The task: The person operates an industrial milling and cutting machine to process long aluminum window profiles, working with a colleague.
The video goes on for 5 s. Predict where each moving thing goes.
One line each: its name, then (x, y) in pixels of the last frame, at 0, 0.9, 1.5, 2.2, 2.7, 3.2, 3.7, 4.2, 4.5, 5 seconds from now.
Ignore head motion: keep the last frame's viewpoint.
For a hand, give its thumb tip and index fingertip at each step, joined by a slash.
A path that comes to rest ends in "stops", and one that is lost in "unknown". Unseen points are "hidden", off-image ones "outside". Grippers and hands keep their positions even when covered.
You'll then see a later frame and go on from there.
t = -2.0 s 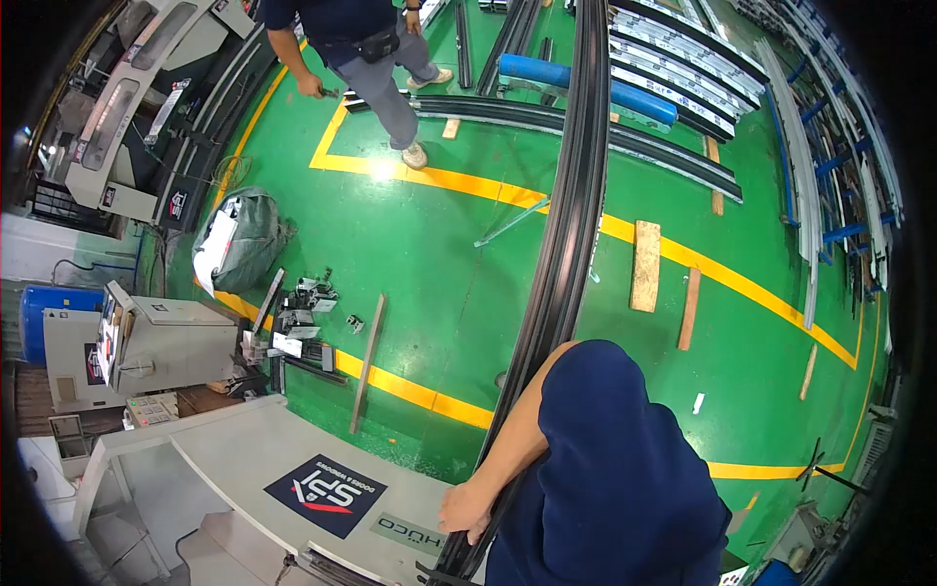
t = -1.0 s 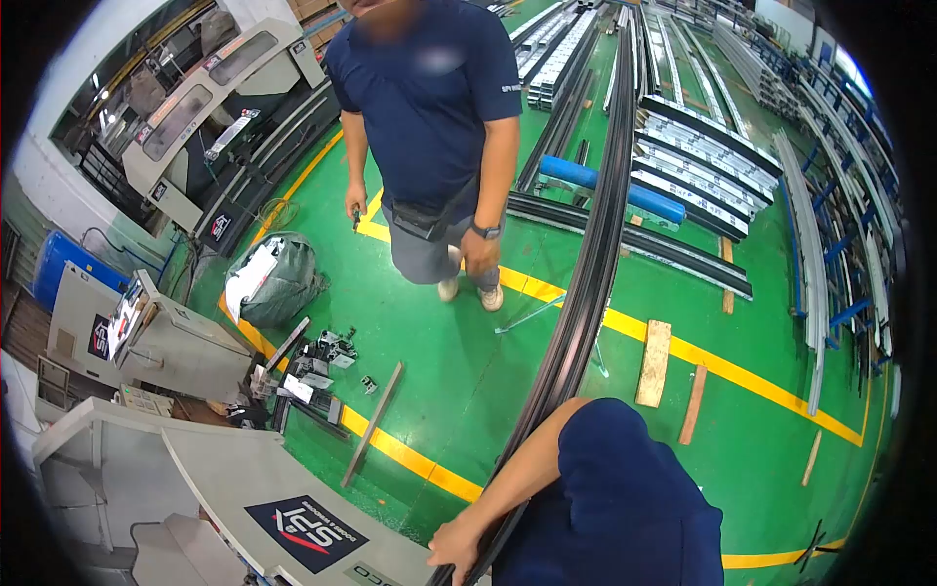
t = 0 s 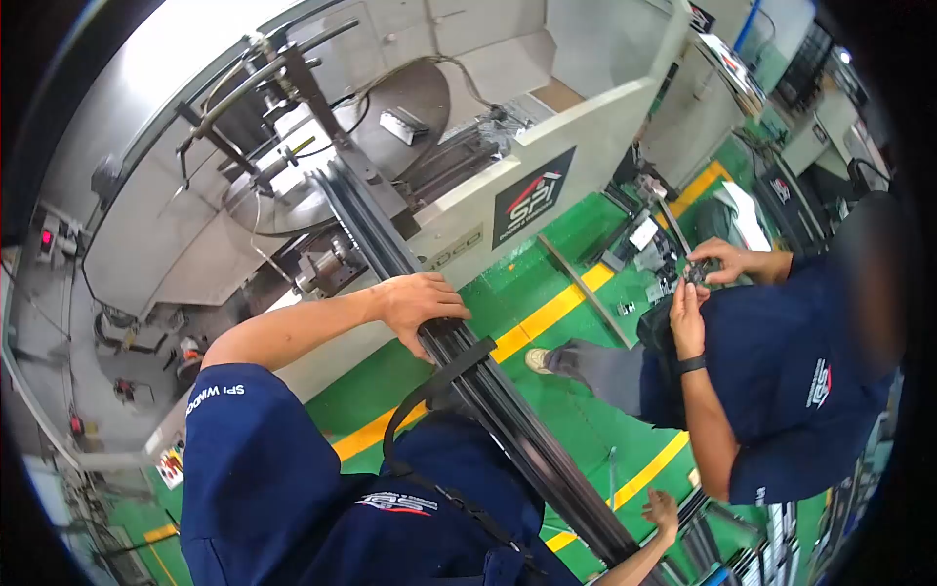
long black aluminum window profile: (505, 418) (506, 422) (485, 394) (457, 361) (466, 377) (469, 382) (455, 371) (448, 364) (442, 361) (435, 357)
left hand: (429, 359)/(467, 316) (426, 360)/(461, 315) (427, 364)/(458, 312) (384, 292)/(418, 288) (414, 289)/(403, 304) (402, 288)/(400, 290) (387, 290)/(407, 285) (398, 291)/(418, 274) (383, 284)/(409, 278) (405, 289)/(400, 278)
right hand: (646, 494)/(656, 494) (598, 561)/(669, 518) (505, 467)/(555, 409) (503, 460)/(535, 412) (540, 494)/(555, 443) (568, 524)/(598, 490) (568, 524)/(595, 497) (564, 537)/(593, 510) (571, 542)/(603, 504) (590, 485)/(626, 451)

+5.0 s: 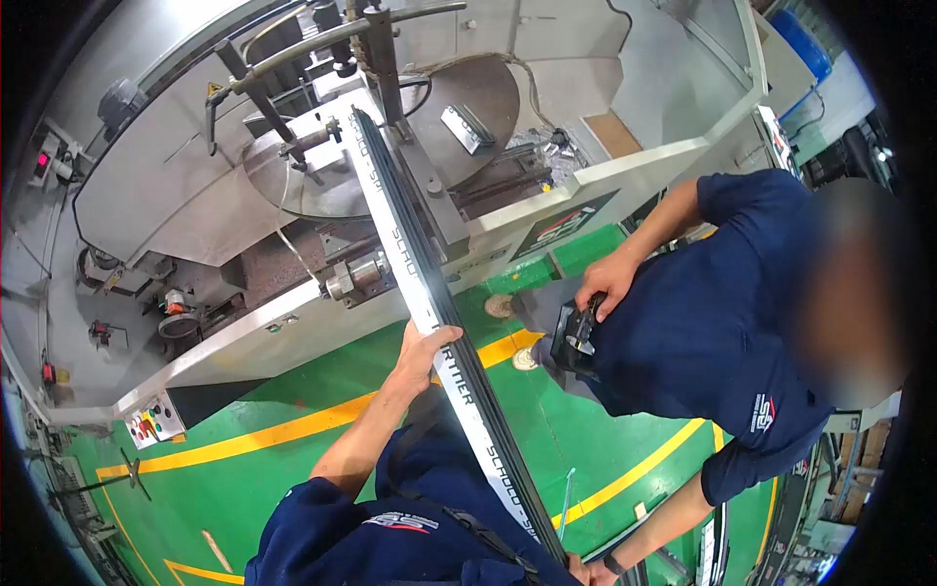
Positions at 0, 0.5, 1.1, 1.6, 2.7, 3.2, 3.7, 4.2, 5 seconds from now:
long black aluminum window profile: (468, 398) (467, 385) (467, 377) (472, 385) (481, 379) (480, 368) (471, 361) (473, 361) (469, 348)
left hand: (457, 333)/(450, 316) (441, 314)/(451, 297) (417, 289)/(453, 280) (467, 359)/(470, 357) (465, 317)/(465, 322) (460, 299)/(464, 305) (443, 279)/(440, 295) (456, 317)/(445, 315) (449, 297)/(441, 291)
right hand: (576, 525)/(610, 501) (717, 446)/(757, 429) (711, 423)/(743, 407) (579, 497)/(611, 477) (545, 517)/(572, 500) (543, 511)/(570, 493) (520, 511)/(558, 482) (510, 496)/(550, 461) (513, 467)/(547, 444)

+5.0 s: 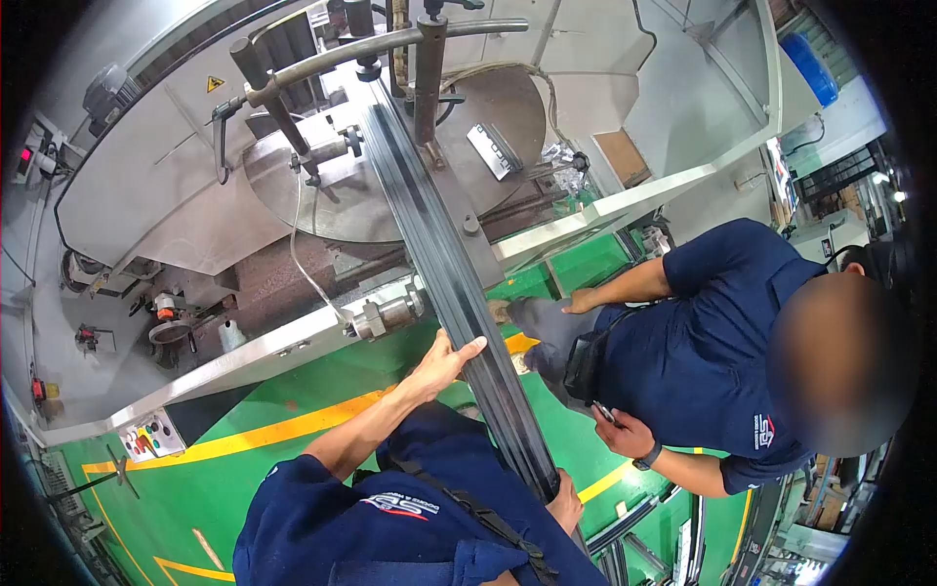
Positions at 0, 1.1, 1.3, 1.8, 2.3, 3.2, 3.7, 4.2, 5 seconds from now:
long black aluminum window profile: (495, 384) (492, 383) (493, 382) (482, 349) (477, 333) (460, 306) (457, 299) stops
left hand: (483, 340)/(467, 326) (479, 346)/(446, 358) (446, 302)/(430, 297) (433, 206)/(386, 174) (430, 206)/(383, 174) (365, 129)/(366, 120) (342, 133)/(338, 118) (349, 135)/(341, 121) (352, 120)/(346, 113)
right hand: (531, 490)/(562, 469) (522, 485)/(556, 462) (524, 484)/(557, 462) (516, 504)/(548, 470) (521, 491)/(552, 458) (472, 393)/(503, 359) (482, 399)/(505, 363) (476, 396)/(504, 361) (466, 388)/(499, 355)

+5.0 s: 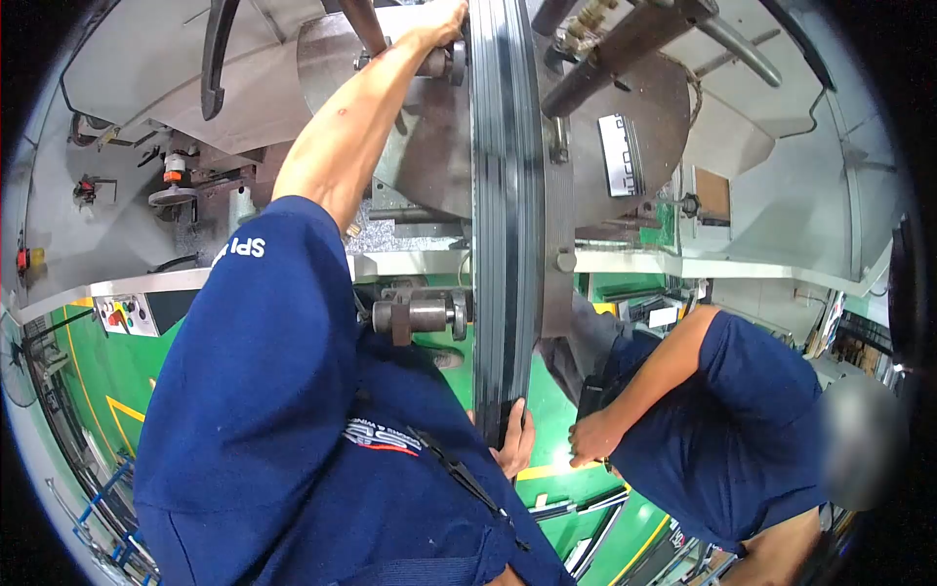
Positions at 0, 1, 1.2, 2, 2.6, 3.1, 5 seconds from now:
long black aluminum window profile: (505, 308) (498, 353) (501, 346) (502, 361) (461, 474) (357, 529) (357, 529)
left hand: (464, 30)/(459, 18) (305, 304)/(299, 250) (304, 292)/(312, 249) (301, 298)/(318, 253) (323, 320)/(291, 273) (268, 434)/(268, 423) (109, 297)/(121, 294)
right hand: (471, 415)/(519, 400) (474, 418)/(521, 402) (473, 419)/(522, 402) (474, 420)/(522, 405) (448, 451)/(526, 441) (343, 449)/(396, 454) (142, 309)/(170, 298)

